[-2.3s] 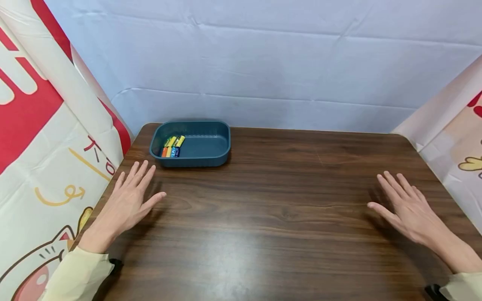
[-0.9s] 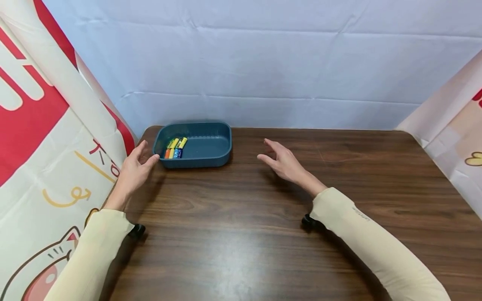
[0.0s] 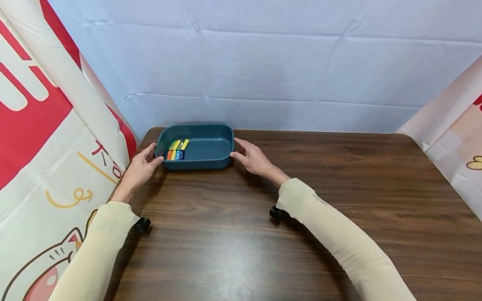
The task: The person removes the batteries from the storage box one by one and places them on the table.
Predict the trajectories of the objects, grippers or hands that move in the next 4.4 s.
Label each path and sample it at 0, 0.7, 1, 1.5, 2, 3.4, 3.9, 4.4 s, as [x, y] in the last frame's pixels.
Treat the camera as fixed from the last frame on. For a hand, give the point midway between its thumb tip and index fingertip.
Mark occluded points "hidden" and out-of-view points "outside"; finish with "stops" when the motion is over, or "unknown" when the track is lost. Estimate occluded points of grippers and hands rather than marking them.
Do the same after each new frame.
teal storage box: [195, 147] [197, 148] [200, 151] [207, 155] [214, 162] [217, 181] [218, 186] [218, 189]
left hand: [165, 149] [168, 151] [171, 154] [177, 160] [183, 168] [185, 189] [184, 195] [184, 197]
right hand: [238, 146] [239, 148] [243, 150] [251, 156] [259, 164] [267, 187] [268, 193] [269, 197]

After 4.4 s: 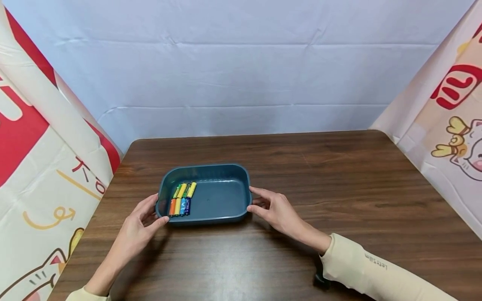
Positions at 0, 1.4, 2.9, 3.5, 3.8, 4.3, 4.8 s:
yellow battery: [191, 190] [191, 190] [191, 190] [192, 190] [193, 189] [195, 188] [204, 166]
right hand: [253, 198] [237, 182] [199, 187] [198, 189] [199, 189] [201, 189] [212, 171]

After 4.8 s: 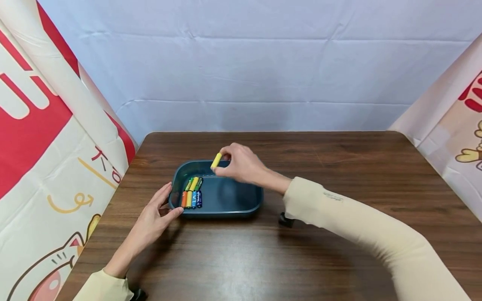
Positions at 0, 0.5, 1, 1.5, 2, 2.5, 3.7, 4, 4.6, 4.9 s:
yellow battery: [216, 161] [264, 150] [270, 175] stops
right hand: [223, 166] [271, 155] [277, 177] [278, 179] [278, 178] [278, 178] [274, 170] [255, 164] [217, 178] [208, 189]

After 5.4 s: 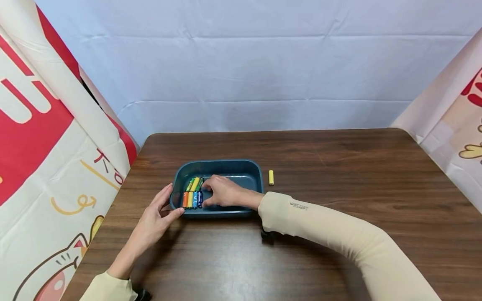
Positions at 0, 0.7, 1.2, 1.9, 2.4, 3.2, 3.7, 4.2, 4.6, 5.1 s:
dark blue battery: [200, 199] [201, 199] [201, 199] [201, 193] [205, 171] [272, 151] [279, 169] [279, 175] stops
right hand: [207, 196] [205, 199] [205, 200] [206, 195] [212, 175] [278, 154] [285, 169] [285, 178] stops

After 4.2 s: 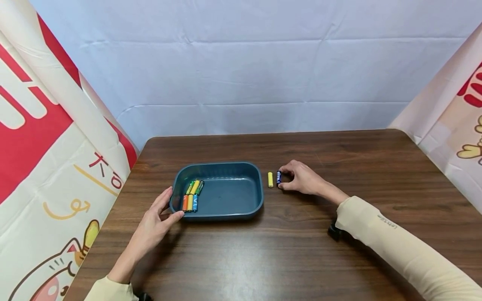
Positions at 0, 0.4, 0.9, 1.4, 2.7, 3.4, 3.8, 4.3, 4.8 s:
right hand: [285, 180] [285, 180] [285, 180] [284, 179] [242, 161] [208, 179] [205, 185] stops

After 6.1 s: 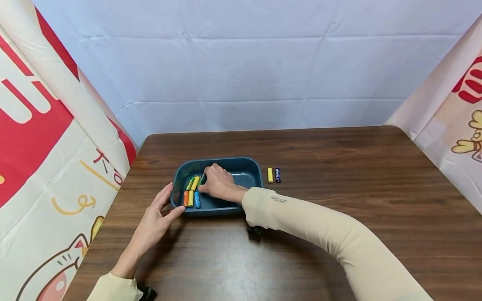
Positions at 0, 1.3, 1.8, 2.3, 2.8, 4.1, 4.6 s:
green and black battery: [203, 179] [254, 149] [284, 158] [287, 173] [286, 175] [285, 174] hidden
right hand: [207, 180] [261, 152] [290, 161] [293, 173] [292, 176] [290, 170] [262, 168]

